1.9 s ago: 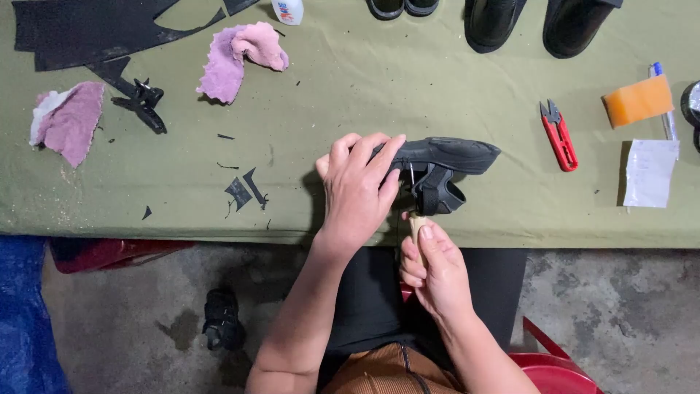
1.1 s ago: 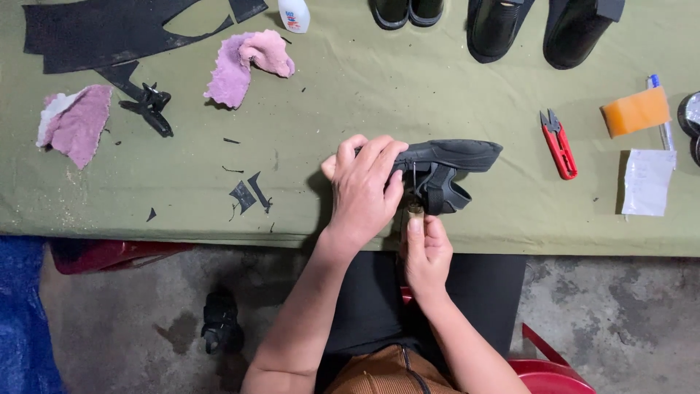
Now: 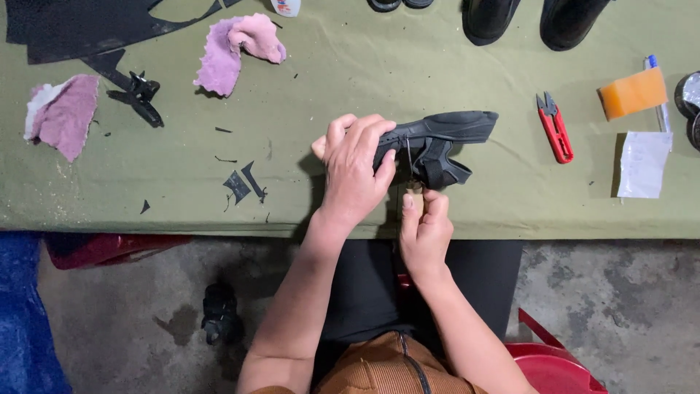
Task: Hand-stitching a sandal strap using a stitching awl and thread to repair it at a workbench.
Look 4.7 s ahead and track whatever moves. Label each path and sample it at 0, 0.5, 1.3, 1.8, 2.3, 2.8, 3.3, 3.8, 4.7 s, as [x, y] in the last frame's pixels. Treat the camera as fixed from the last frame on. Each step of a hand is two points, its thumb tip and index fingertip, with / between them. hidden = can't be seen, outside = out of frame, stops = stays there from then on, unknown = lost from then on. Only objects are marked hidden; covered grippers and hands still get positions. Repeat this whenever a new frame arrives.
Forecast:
right hand: [406, 201]/[420, 199] [414, 194]/[411, 196] [404, 198]/[416, 192] [415, 193]/[415, 196] [412, 197]/[414, 191] [414, 198]/[411, 192] [413, 196]/[422, 193] [420, 194]/[411, 191] [415, 190]/[417, 190]

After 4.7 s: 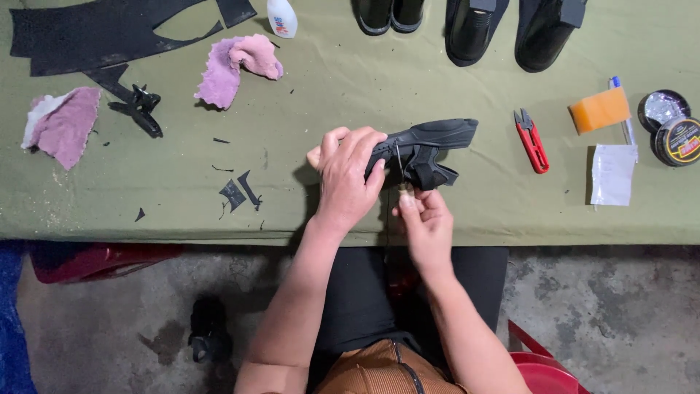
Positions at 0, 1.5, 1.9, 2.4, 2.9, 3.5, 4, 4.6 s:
right hand: [406, 197]/[407, 198] [410, 198]/[398, 190] [402, 199]/[414, 190] [404, 194]/[405, 194] [404, 194]/[403, 193] [401, 194]/[410, 184] [412, 194]/[394, 189] [408, 194]/[398, 189]

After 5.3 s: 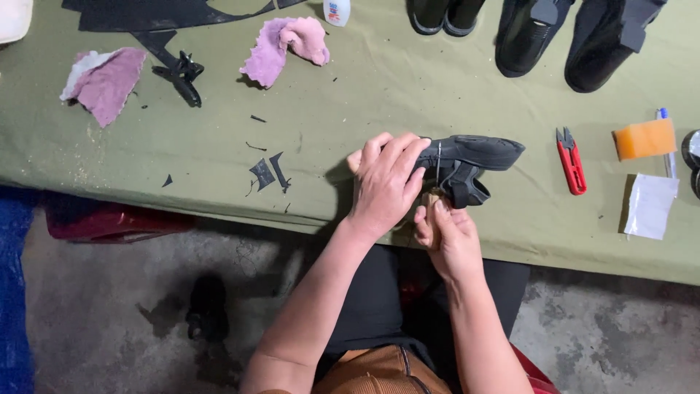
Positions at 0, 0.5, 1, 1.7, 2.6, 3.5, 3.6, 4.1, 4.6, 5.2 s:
black strapped sandal: [451, 160] [453, 149] [458, 150] [460, 155] [457, 149] [458, 136] [457, 136] [460, 135] [459, 143] [452, 152]
wooden-handled stitching awl: [435, 193] [437, 183] [443, 180] [449, 183] [440, 180] [440, 174] [437, 175] [441, 175] [444, 181] [441, 190]
left hand: [422, 169]/[428, 140] [424, 173]/[427, 129] [428, 169]/[428, 129] [435, 169]/[441, 137] [430, 164]/[437, 129] [433, 154]/[433, 120] [432, 154]/[431, 121] [434, 153]/[434, 119] [433, 166]/[435, 130] [425, 180]/[429, 148]
right hand: [437, 206]/[434, 210] [437, 194]/[435, 187] [442, 186]/[434, 187] [454, 185]/[442, 187] [439, 184]/[432, 188] [439, 185]/[430, 182] [438, 180]/[430, 185] [437, 185]/[438, 183] [444, 193]/[438, 195] [426, 217]/[438, 188]

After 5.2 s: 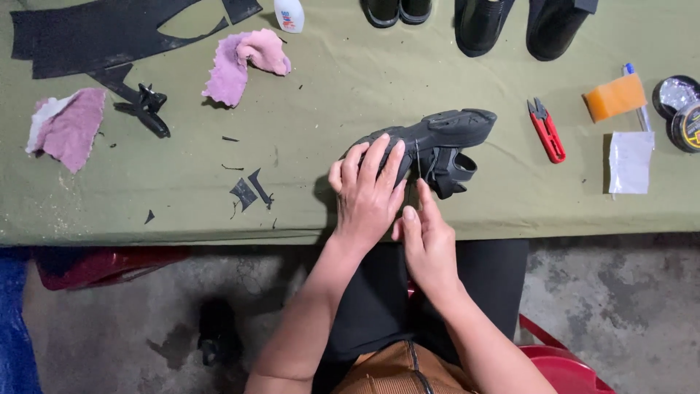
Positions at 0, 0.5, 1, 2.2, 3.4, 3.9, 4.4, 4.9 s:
black thread: hidden hidden hidden [557, 180] [495, 213] [551, 166] [555, 169] [557, 170]
left hand: [404, 176]/[401, 145] [405, 180]/[403, 149] [407, 182]/[405, 151] [404, 179]/[404, 148] [403, 176]/[413, 154] [405, 179]/[400, 150] stops
right hand: [411, 213]/[419, 181] [395, 241]/[416, 208] [430, 227]/[422, 235] [434, 155]/[433, 153] [439, 143]/[440, 140] [448, 165]/[445, 157] [448, 173]/[445, 169] [447, 164]/[447, 159]

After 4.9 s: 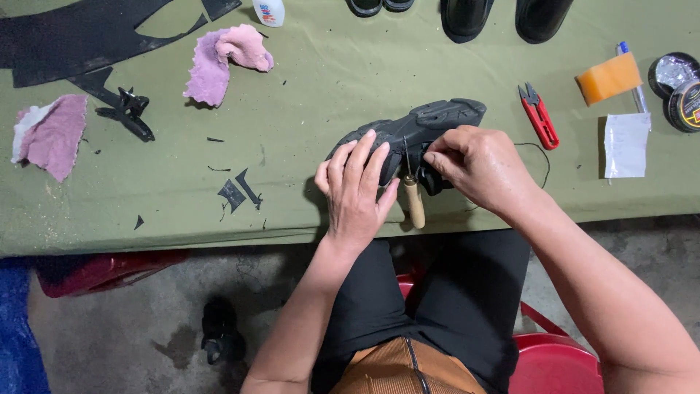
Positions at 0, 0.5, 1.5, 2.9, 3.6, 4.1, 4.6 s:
wooden-handled stitching awl: [411, 186] [411, 186] [411, 186] [409, 184] [405, 168] [401, 175] [401, 173]
black thread: [546, 159] [546, 159] [478, 204] stops
left hand: [397, 176]/[386, 145] [397, 173]/[388, 143] [385, 170]/[396, 167] [395, 170]/[401, 152] [387, 149]/[390, 129] [382, 145]/[391, 131] [381, 142]/[390, 129]
right hand: [432, 157]/[432, 153] [431, 153]/[434, 150] [484, 345]/[497, 358] [405, 209]/[417, 202] [403, 195]/[421, 181] [393, 202]/[404, 191] [397, 198]/[408, 186]

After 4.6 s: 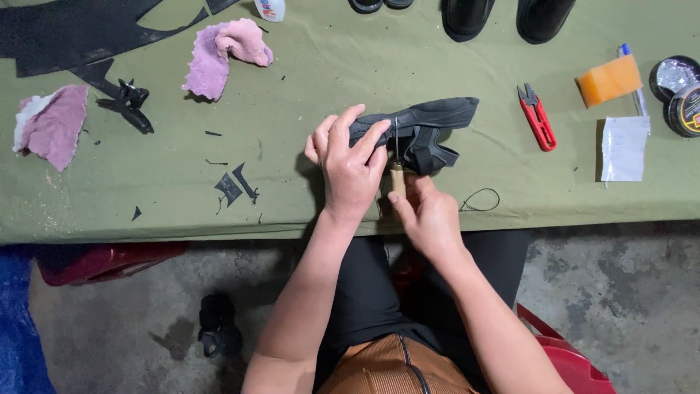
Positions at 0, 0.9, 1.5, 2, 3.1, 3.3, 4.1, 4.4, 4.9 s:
right hand: [392, 195]/[405, 184] [384, 200]/[386, 189] [382, 195]/[402, 187] [382, 199]/[387, 191] [394, 200]/[388, 194] [413, 197]/[392, 195] [389, 203]/[389, 191] [399, 202]/[381, 197] [391, 201]/[415, 192]

